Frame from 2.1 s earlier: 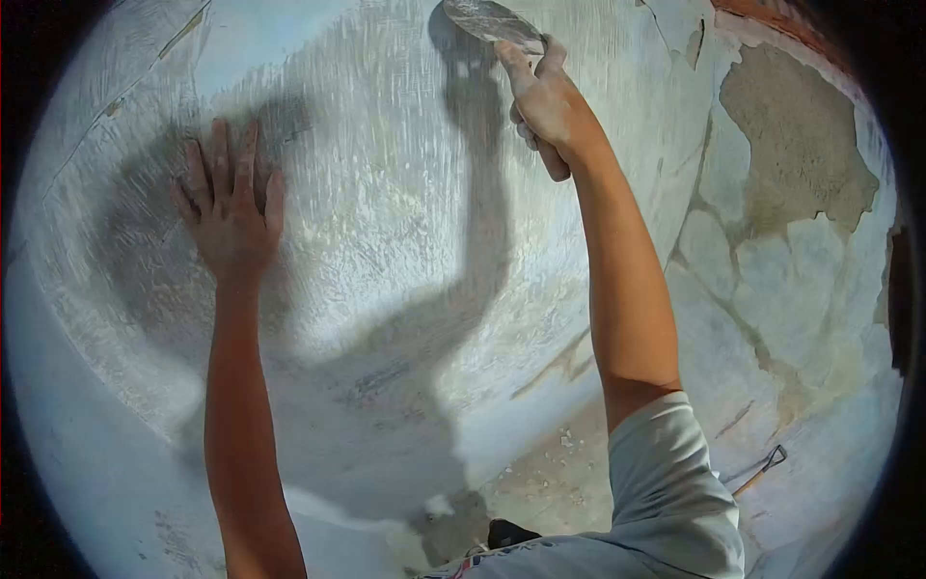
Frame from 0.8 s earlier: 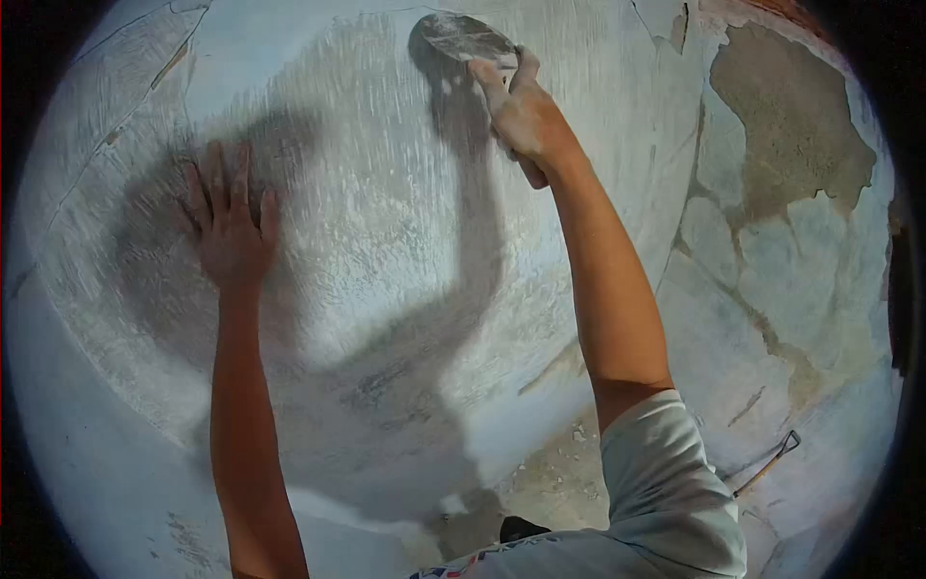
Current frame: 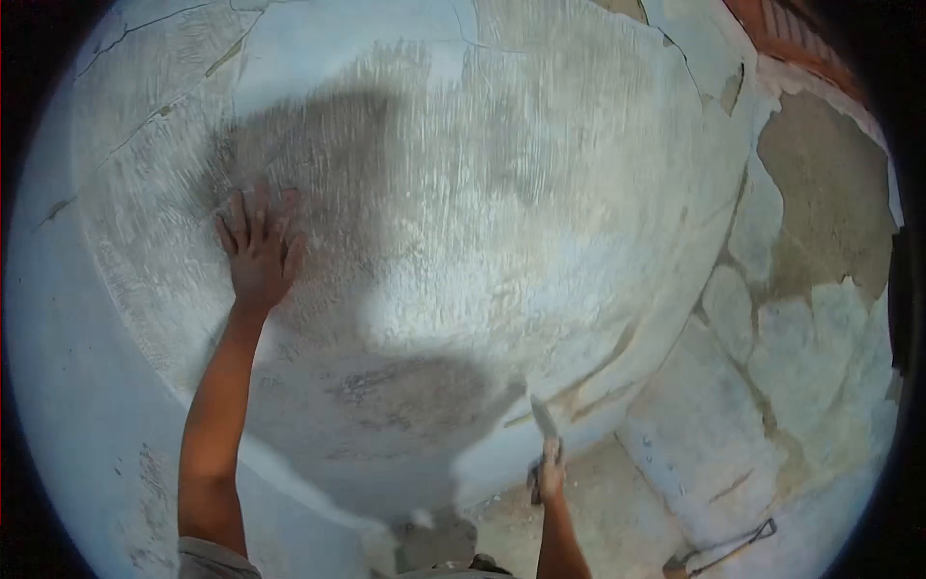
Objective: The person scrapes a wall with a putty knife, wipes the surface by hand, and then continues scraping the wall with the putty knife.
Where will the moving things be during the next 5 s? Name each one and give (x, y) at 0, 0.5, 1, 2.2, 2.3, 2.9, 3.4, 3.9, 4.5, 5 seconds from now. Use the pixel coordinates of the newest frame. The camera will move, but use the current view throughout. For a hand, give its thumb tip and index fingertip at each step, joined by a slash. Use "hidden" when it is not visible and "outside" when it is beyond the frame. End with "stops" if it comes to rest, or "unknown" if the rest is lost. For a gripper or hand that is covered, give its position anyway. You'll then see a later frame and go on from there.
oval-bladed putty knife with wooden handle: (544, 423) hidden hidden (514, 494) (512, 453) (455, 118) (455, 123) (458, 103) (442, 94) (446, 133)
left hand: (302, 231)/(296, 189) (501, 191)/(516, 165) (499, 173)/(522, 143) (232, 213)/(218, 165) (231, 220)/(216, 165) (224, 230)/(185, 157) stops
right hand: (547, 447)/(558, 441) (556, 509)/(566, 504) (547, 499)/(555, 491) (529, 505)/(530, 488) (524, 476)/(538, 449) (444, 149)/(519, 112) (432, 142)/(519, 110) (430, 118)/(520, 91) (413, 123)/(505, 99) (428, 156)/(510, 123)

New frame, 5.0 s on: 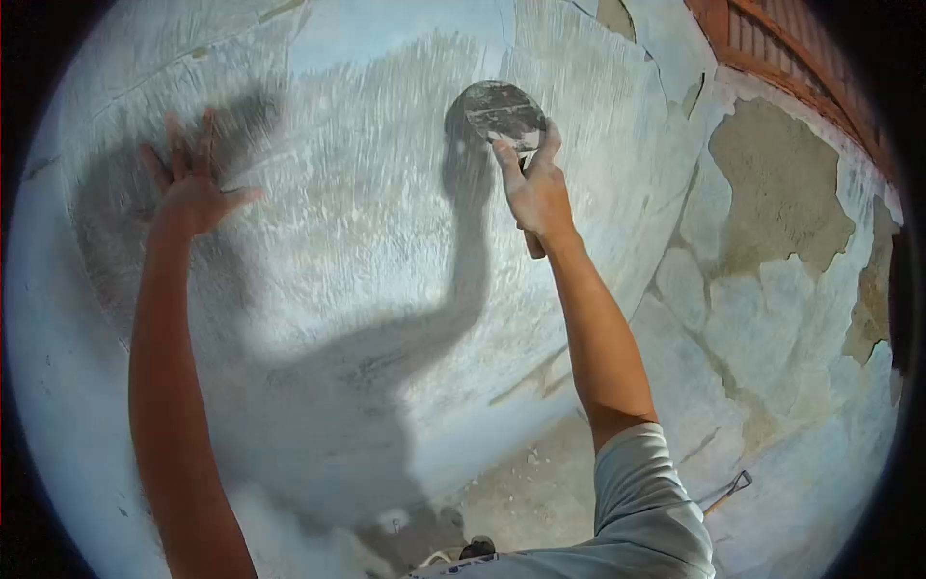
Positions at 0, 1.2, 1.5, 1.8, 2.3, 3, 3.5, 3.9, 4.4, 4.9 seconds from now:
oval-bladed putty knife with wooden handle: (509, 122) (500, 119) (503, 93) (508, 72) (509, 86) (514, 75) (517, 70) (514, 72) (506, 107) (509, 100)
right hand: (501, 138)/(557, 121) (497, 137)/(551, 122) (496, 120)/(552, 110) (498, 95)/(554, 96) (501, 111)/(556, 106) (508, 95)/(560, 103) (512, 88)/(561, 97) (508, 92)/(563, 100) (499, 123)/(557, 119) (507, 115)/(555, 119)

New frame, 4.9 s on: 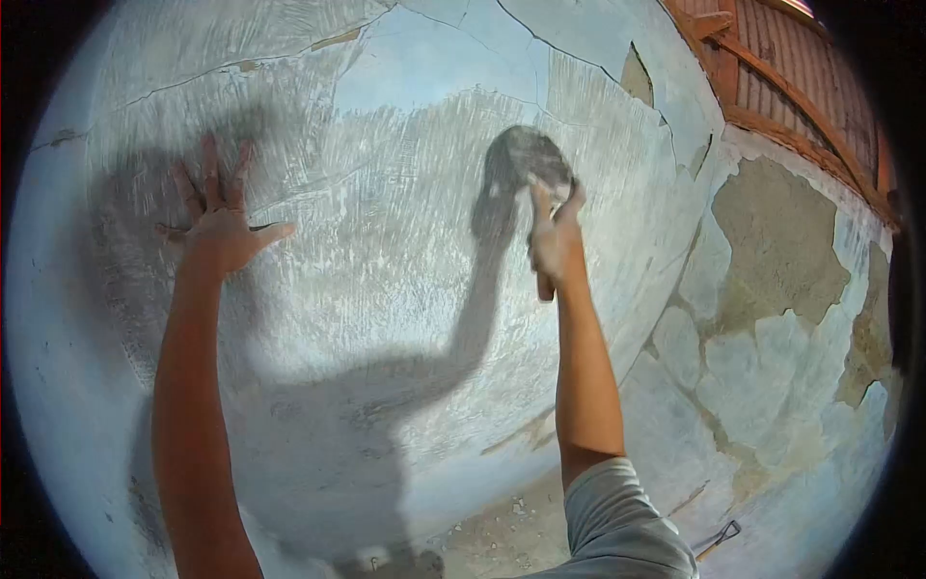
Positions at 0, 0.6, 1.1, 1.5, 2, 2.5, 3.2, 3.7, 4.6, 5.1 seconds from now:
oval-bladed putty knife with wooden handle: (540, 166) (548, 147) (541, 163) (544, 149) (544, 143) (536, 159) (537, 177) (538, 185) (548, 162) (559, 138)
right hand: (539, 182)/(579, 188) (546, 165)/(587, 168) (538, 179)/(584, 182) (539, 162)/(586, 169) (537, 164)/(587, 164) (530, 172)/(581, 175) (533, 192)/(583, 191) (536, 198)/(578, 201) (545, 181)/(585, 186) (557, 156)/(590, 171)

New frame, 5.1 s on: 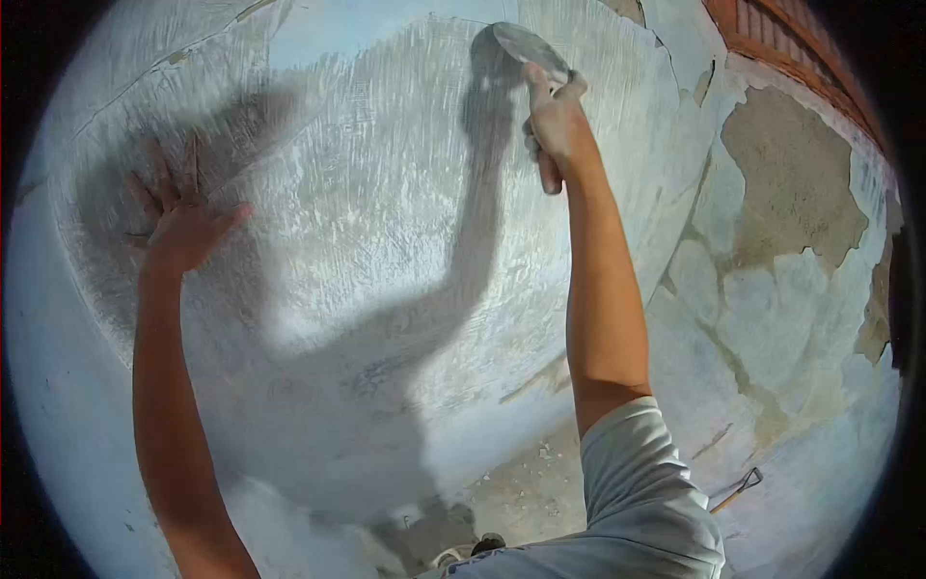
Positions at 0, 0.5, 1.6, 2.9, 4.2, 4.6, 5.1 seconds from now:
oval-bladed putty knife with wooden handle: (532, 55) (529, 67) (527, 96) (555, 72) hidden hidden (497, 459)
left hand: (243, 211)/(192, 140) (242, 213)/(192, 142) (248, 210)/(190, 139) (280, 227)/(218, 154) (521, 143)/(524, 117) (527, 218)/(540, 194) (434, 496)/(429, 491)
right hand: (530, 73)/(577, 89) (529, 90)/(574, 102) (528, 113)/(576, 116) (554, 86)/(580, 98) (560, 415)/(562, 414) (532, 428)/(537, 417) (468, 465)/(475, 439)

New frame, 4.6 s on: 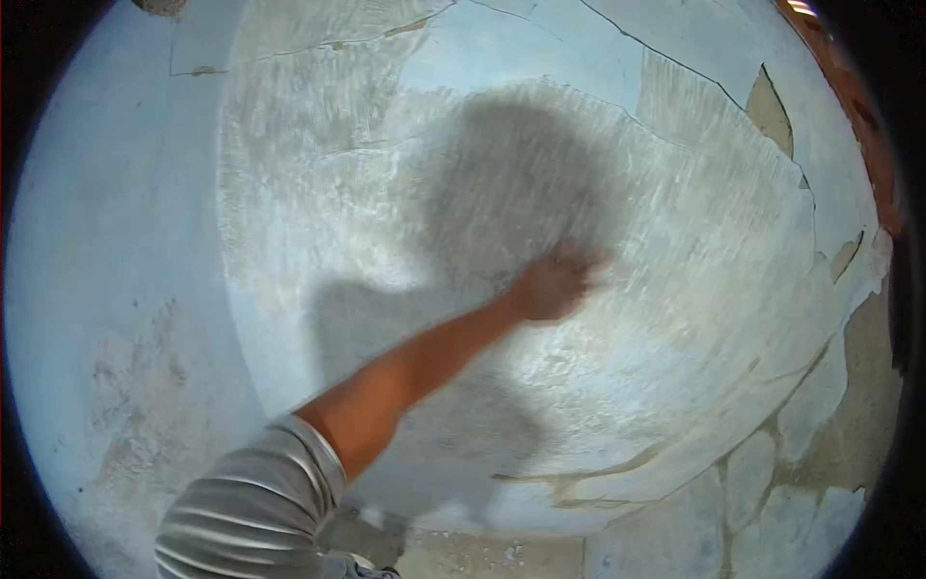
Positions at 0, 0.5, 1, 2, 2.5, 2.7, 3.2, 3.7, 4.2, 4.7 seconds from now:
oval-bladed putty knife with wooden handle: hidden (423, 502) (317, 404) (340, 161) (366, 143) (377, 106) (371, 114) (373, 137) (383, 96) (380, 95)
left hand: (582, 313)/(606, 296) (362, 493)/(364, 487) (302, 449)/(325, 461) (338, 185)/(334, 187) (364, 142)/(347, 106) (372, 113)/(357, 83) (361, 119)/(360, 100) (354, 131)/(361, 120) (363, 101)/(366, 97) (363, 96)/(368, 92)
right hand: (479, 506)/(495, 503) (396, 486)/(422, 474) (309, 455)/(319, 423) (590, 93)/(610, 69) (595, 107)/(609, 81) (593, 107)/(608, 82) (590, 107)/(604, 83) stops

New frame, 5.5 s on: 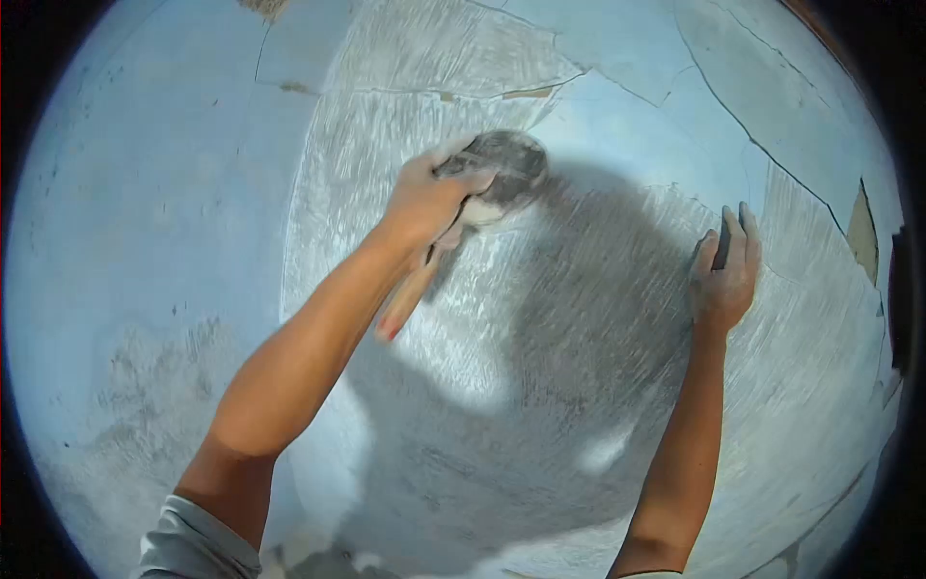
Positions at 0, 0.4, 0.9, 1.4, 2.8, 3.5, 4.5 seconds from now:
oval-bladed putty knife with wooden handle: (495, 179) (497, 171) (486, 162) (477, 206) (492, 154) (488, 166) (472, 190)
left hand: (487, 179)/(469, 154) (484, 169)/(475, 146) (477, 161)/(467, 128) (469, 195)/(462, 170) (480, 151)/(473, 118) (475, 159)/(473, 122) (472, 185)/(468, 146)
right hand: (718, 234)/(729, 210) (717, 235)/(728, 214) (713, 238)/(725, 218) (711, 241)/(722, 221) (708, 245)/(717, 229) stops

